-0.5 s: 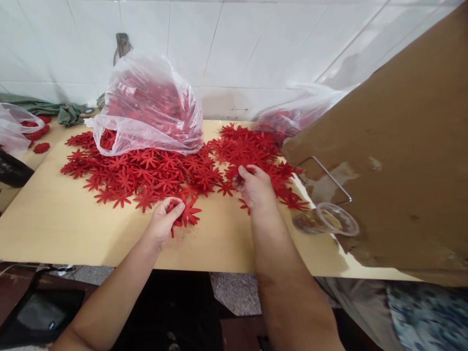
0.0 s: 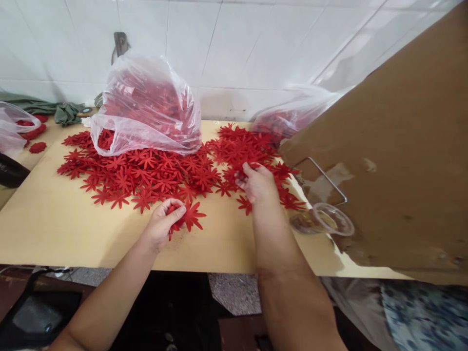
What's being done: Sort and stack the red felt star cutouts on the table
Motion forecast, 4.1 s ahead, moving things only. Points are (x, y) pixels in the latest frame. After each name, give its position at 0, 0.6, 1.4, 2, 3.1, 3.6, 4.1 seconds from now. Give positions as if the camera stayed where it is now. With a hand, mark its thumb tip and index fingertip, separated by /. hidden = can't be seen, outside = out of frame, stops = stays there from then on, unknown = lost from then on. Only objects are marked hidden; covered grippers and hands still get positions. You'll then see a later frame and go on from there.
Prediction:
stack of red felt star cutouts: (189, 215) (184, 215) (186, 217) (181, 215) (161, 207) (178, 200) hidden
small bunch of red felt star cutouts: (241, 175) (251, 169) hidden hidden hidden hidden hidden
left hand: (189, 208)/(182, 207) (189, 208)/(186, 203) (192, 210)/(186, 205) (175, 198)/(181, 200) (144, 186)/(170, 171) (165, 176)/(184, 166) (195, 183)/(197, 169)
right hand: (243, 162)/(248, 167) (252, 158)/(254, 161) unknown

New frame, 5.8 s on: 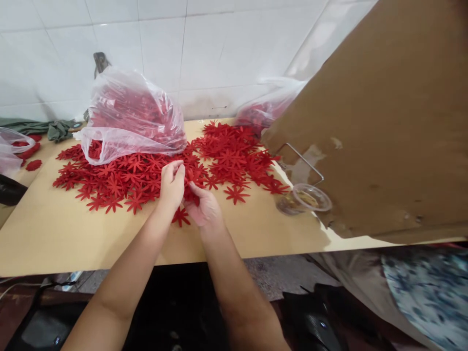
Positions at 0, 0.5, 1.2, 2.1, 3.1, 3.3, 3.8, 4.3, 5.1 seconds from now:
stack of red felt star cutouts: (189, 193) (199, 184) (204, 174) (226, 163) (239, 169) (237, 170) (239, 167) (236, 169) (242, 160)
left hand: (182, 166)/(185, 163) (197, 180)/(194, 172) (207, 174)/(202, 167) (221, 163)/(217, 162) (249, 160)/(237, 165) (242, 163)/(235, 165) (232, 160)/(226, 159) (239, 158)/(231, 158) (246, 156)/(238, 161)
right hand: (192, 180)/(191, 177) (198, 178)/(198, 175) (205, 168)/(202, 176) (232, 162)/(229, 168) (247, 160)/(237, 171) (247, 160)/(235, 172) (259, 160)/(248, 168) (243, 159)/(240, 167) (242, 160)/(240, 168)

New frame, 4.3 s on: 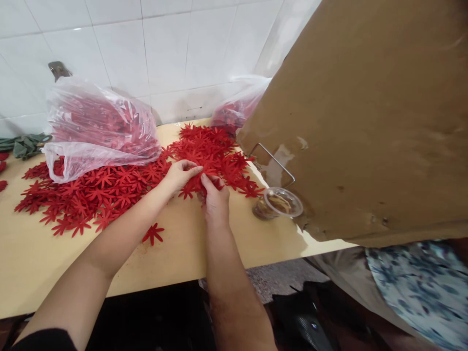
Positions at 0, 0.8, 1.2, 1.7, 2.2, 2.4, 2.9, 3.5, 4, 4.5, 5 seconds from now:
stack of red felt star cutouts: (203, 180) (208, 170) (211, 171) (212, 183) (208, 184) (209, 183) (209, 178) (212, 180) (203, 182) (200, 180) (204, 185)
left hand: (205, 169)/(198, 169) (211, 166)/(204, 172) (211, 164)/(207, 167) (202, 154)/(200, 154) (210, 186)/(212, 180) (204, 191)/(207, 180) (200, 173)/(193, 159) (209, 184)/(206, 183) (204, 173)/(199, 181) (200, 175)/(197, 181) (206, 178)/(199, 181)
right hand: (206, 171)/(206, 178) (206, 171)/(208, 178) (213, 171)/(214, 182) (228, 173)/(221, 175) (215, 177)/(215, 171) (225, 173)/(209, 171) (208, 182)/(219, 170) (233, 172)/(212, 169) (205, 176)/(207, 177) (203, 174)/(202, 176) (205, 176)/(206, 179)

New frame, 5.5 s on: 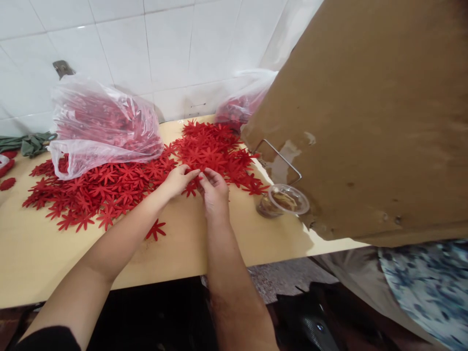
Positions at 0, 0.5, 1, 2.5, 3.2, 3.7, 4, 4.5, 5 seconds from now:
stack of red felt star cutouts: (200, 178) (191, 180) (193, 180) (203, 176) (193, 179) (195, 180) (191, 180) (170, 193) (172, 210)
left hand: (201, 171)/(193, 177) (195, 175)/(192, 173) (197, 172)/(188, 180) (206, 171)/(204, 172) (192, 173)/(191, 169) (192, 178)/(192, 173) (176, 172)/(183, 173) (165, 192)/(170, 179) (147, 192)/(171, 179)
right hand: (200, 173)/(206, 171) (221, 174)/(223, 177) (197, 173)/(201, 167) (211, 171)/(213, 170) (198, 174)/(197, 179) (197, 173)/(198, 187) (196, 174)/(194, 182) (173, 187)/(167, 178) (170, 214)/(167, 184)

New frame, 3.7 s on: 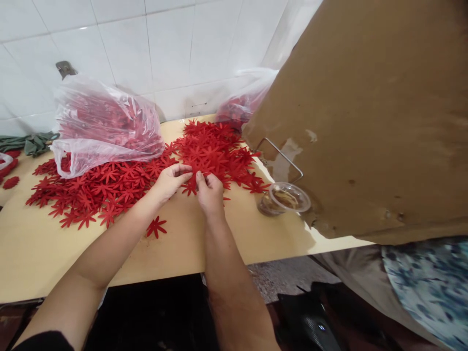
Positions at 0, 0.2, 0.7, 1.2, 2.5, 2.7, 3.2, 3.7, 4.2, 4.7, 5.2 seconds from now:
stack of red felt star cutouts: (195, 178) (191, 178) (170, 191) (172, 208) (161, 208) (162, 210) (160, 216) (158, 214) (152, 214) (154, 213) (153, 217)
left hand: (192, 176)/(192, 171) (177, 170)/(183, 171) (166, 190)/(170, 178) (148, 189)/(172, 177) (158, 211)/(161, 203) (146, 202)/(162, 207) (160, 214)/(156, 216) (158, 215)/(158, 206) (152, 210)/(148, 210) (151, 210)/(148, 207) (154, 222)/(158, 216)
right hand: (197, 171)/(198, 185) (197, 172)/(194, 180) (173, 184)/(168, 176) (171, 211)/(167, 182) (168, 203)/(165, 193) (165, 206)/(158, 196) (162, 209)/(156, 199) (152, 222)/(156, 215) (147, 223)/(153, 216) (151, 220)/(152, 219) (152, 223)/(154, 218)

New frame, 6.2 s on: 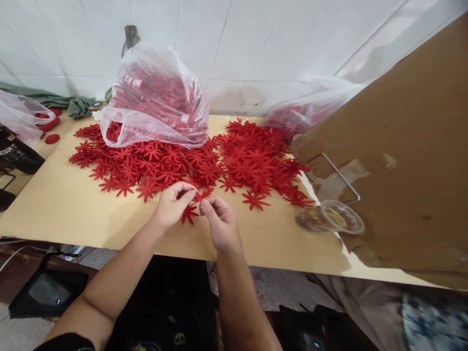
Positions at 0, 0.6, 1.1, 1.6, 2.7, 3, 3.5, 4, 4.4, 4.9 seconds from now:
stack of red felt star cutouts: (200, 196) (171, 175) (192, 188) (197, 191) (170, 174) (202, 202) hidden hidden hidden hidden
red felt star cutout: (189, 213) (189, 213) (189, 213) (189, 213) (189, 213) (189, 213) (189, 213) (185, 208) (186, 202) (176, 200)
red felt star cutout: hidden (231, 190) (250, 191) hidden hidden hidden hidden hidden hidden hidden
left hand: (195, 191)/(195, 192) (163, 169)/(162, 171) (186, 185)/(185, 183) (195, 192)/(193, 185) (163, 169)/(160, 174) (202, 194)/(200, 193) (176, 188)/(178, 182) (174, 192)/(178, 188) (188, 202)/(190, 200) (185, 199)/(186, 201)
right hand: (203, 200)/(203, 209) (235, 197)/(235, 204) (250, 174)/(249, 179) (199, 193)/(200, 194) (223, 197)/(227, 203) (211, 195)/(209, 200) (261, 160)/(285, 149) (191, 209)/(191, 210) (193, 202)/(193, 208) (184, 209)/(187, 206)

